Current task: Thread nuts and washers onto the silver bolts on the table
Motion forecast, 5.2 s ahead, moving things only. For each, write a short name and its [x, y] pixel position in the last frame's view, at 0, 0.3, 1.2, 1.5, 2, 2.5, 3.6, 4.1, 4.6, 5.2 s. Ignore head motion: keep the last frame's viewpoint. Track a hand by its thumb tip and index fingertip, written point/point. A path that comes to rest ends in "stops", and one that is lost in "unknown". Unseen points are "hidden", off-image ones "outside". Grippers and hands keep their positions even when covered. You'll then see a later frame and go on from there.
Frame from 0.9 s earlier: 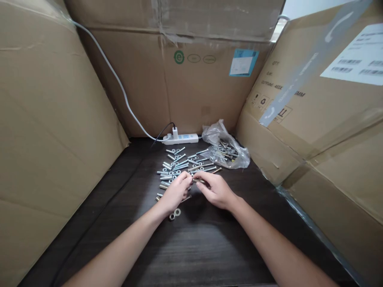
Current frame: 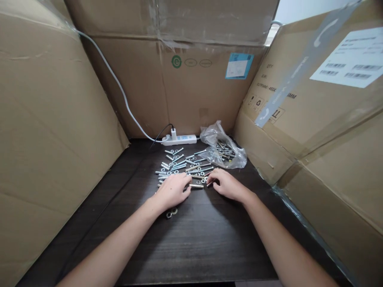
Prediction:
threaded bolt: [211, 183] [214, 183] [220, 183] [218, 181] [214, 180] [210, 179] [205, 177] stops
threaded bolt: hidden hidden hidden hidden hidden hidden hidden [227, 156] [186, 178] [189, 184]
brass bolt sleeve: hidden hidden hidden hidden hidden hidden hidden [233, 156] [190, 179] [193, 181]
left hand: [191, 188]/[191, 188] [196, 186]/[197, 187] [210, 197]/[215, 199] [206, 191]/[212, 190] [201, 192]/[203, 194] [197, 187]/[202, 188] [160, 172]/[164, 176] [160, 173]/[163, 177] [179, 183]/[183, 177] [181, 187]/[186, 185]
right hand: [216, 184]/[208, 185] [214, 182]/[208, 182] [221, 180]/[216, 179] [217, 179]/[212, 179] [216, 184]/[217, 183] [211, 177]/[214, 180] [220, 166]/[220, 162] [233, 157]/[231, 157] [189, 179]/[187, 183] [188, 186]/[190, 193]

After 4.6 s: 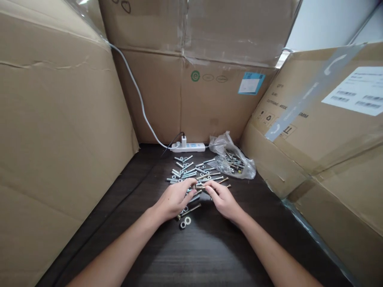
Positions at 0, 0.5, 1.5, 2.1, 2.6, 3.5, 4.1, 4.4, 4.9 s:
threaded bolt: [202, 187] [203, 192] [205, 192] [207, 194] [207, 194] [207, 196] [207, 196] [207, 196] [208, 190]
brass bolt sleeve: [205, 187] [208, 190] [212, 194] [214, 196] [214, 196] [214, 197] [214, 198] [214, 198] [216, 193]
hex nut: [199, 186] [200, 192] [202, 192] [203, 194] [204, 193] [202, 195] [202, 194] [201, 195] hidden
left hand: [195, 191]/[198, 185] [197, 195]/[200, 193] [197, 199]/[203, 194] [196, 200]/[204, 196] [196, 199]/[204, 196] [201, 201]/[201, 198] [200, 201]/[203, 198] [201, 198]/[200, 200] [195, 200]/[198, 201]
right hand: [205, 188]/[201, 192] [203, 194]/[204, 202] [204, 197]/[201, 194] [206, 199]/[202, 195] [206, 198]/[203, 194] [205, 200]/[202, 195] [205, 200]/[203, 195] [204, 201]/[202, 198] [207, 194]/[206, 192]

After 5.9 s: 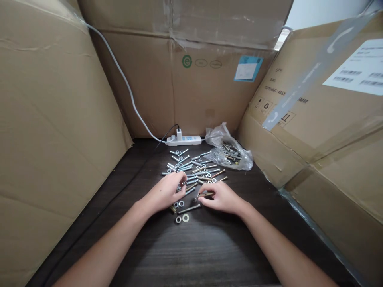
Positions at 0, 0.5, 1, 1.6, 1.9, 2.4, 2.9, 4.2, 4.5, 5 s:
threaded bolt: [201, 195] [204, 181] [205, 180] [206, 180] [212, 176] [216, 172] stops
brass bolt sleeve: [208, 194] [213, 184] [214, 183] [214, 182] [220, 178] [223, 174] stops
thin spring washer: [197, 199] hidden hidden [211, 201] [211, 201] hidden hidden hidden hidden hidden
left hand: [185, 187]/[186, 184] [196, 203]/[198, 202] [197, 202]/[195, 200] [195, 200]/[194, 201] [202, 201]/[200, 203] [223, 204]/[219, 204] [209, 196]/[213, 198] [227, 216]/[222, 214] [229, 217]/[224, 213] [222, 211]/[219, 212]
right hand: [201, 199]/[200, 198] [205, 185]/[204, 183] [206, 184]/[205, 183] [205, 184]/[204, 184] [211, 179]/[210, 180] [214, 173]/[213, 173] stops

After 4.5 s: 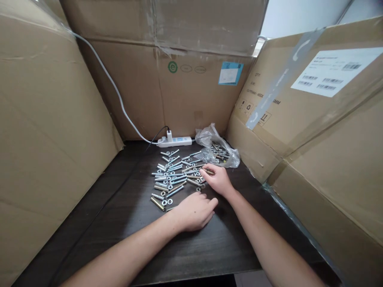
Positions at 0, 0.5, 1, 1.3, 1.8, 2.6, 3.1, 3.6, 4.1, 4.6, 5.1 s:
large flat washer: [173, 215] [173, 215] [173, 215] [173, 215] [173, 215] [173, 215] [173, 215] [171, 208] hidden hidden hidden
threaded bolt: [203, 169] [204, 169] [203, 170] [203, 169] [198, 177] [184, 204] [183, 204] [176, 209] [182, 193] [192, 184] [195, 184]
brass bolt sleeve: [210, 171] [210, 172] [210, 172] [210, 172] [204, 179] [191, 203] [189, 203] [183, 209] [191, 194] [198, 185] [184, 191]
left hand: [214, 213]/[210, 210] [209, 207]/[206, 208] [203, 213]/[205, 212] [199, 211]/[202, 212] [205, 233]/[200, 243] [153, 211]/[160, 215] [162, 220]/[164, 216] [164, 214]/[163, 214] [178, 187]/[176, 200] [190, 182]/[191, 186] [189, 184]/[187, 192]
right hand: [201, 171]/[201, 172] [201, 171]/[201, 173] [201, 172]/[201, 173] [201, 171]/[201, 173] [196, 180]/[195, 182] [184, 209]/[184, 209] [182, 210]/[181, 209] [177, 214]/[173, 212] [183, 197]/[176, 192] [192, 188]/[189, 179] [200, 179]/[195, 184]

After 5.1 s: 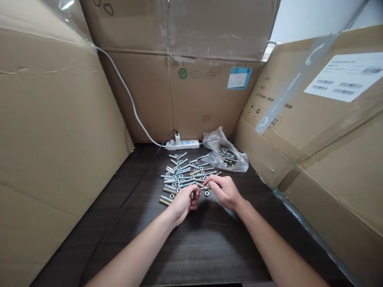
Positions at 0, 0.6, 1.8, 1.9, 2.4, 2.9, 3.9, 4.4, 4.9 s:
threaded bolt: [204, 187] [207, 193] [218, 191] [218, 191] [217, 190] [221, 189] [216, 189] stops
brass bolt sleeve: [194, 194] [201, 197] [203, 194] [203, 194] [200, 190] stops
left hand: [199, 187]/[197, 195] [211, 198]/[207, 206] [198, 194]/[198, 193] [198, 193]/[198, 193] [211, 207]/[213, 208] [212, 209]/[218, 211] [203, 206]/[212, 204] [207, 209]/[215, 206] [206, 207]/[212, 208]
right hand: [210, 183]/[205, 188] [207, 185]/[211, 196] [222, 189]/[218, 190] [221, 190]/[218, 190] [221, 186]/[216, 185] [223, 181]/[218, 183] [220, 197]/[214, 200] [221, 191]/[215, 193] [223, 182]/[219, 184]

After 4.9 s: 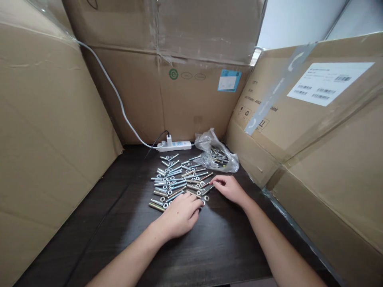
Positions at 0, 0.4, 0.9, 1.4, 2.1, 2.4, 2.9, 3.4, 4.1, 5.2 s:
silver sleeve bolt with nut: hidden hidden hidden [217, 159] [219, 166] [194, 183] [195, 184] [195, 189] stops
left hand: [197, 210]/[204, 210] [198, 210]/[203, 213] [198, 210]/[202, 214] [196, 210]/[201, 214] [194, 203]/[201, 202] [187, 188]/[190, 180] [188, 187]/[191, 185] [189, 189]/[191, 191] [188, 189]/[193, 189] [188, 188]/[193, 187]
right hand: [214, 183]/[210, 186] [222, 171]/[218, 174] [235, 174]/[232, 175] [217, 161]/[214, 161] [219, 167]/[218, 166] [196, 186]/[194, 185] [197, 186]/[194, 185] [192, 192]/[189, 189] stops

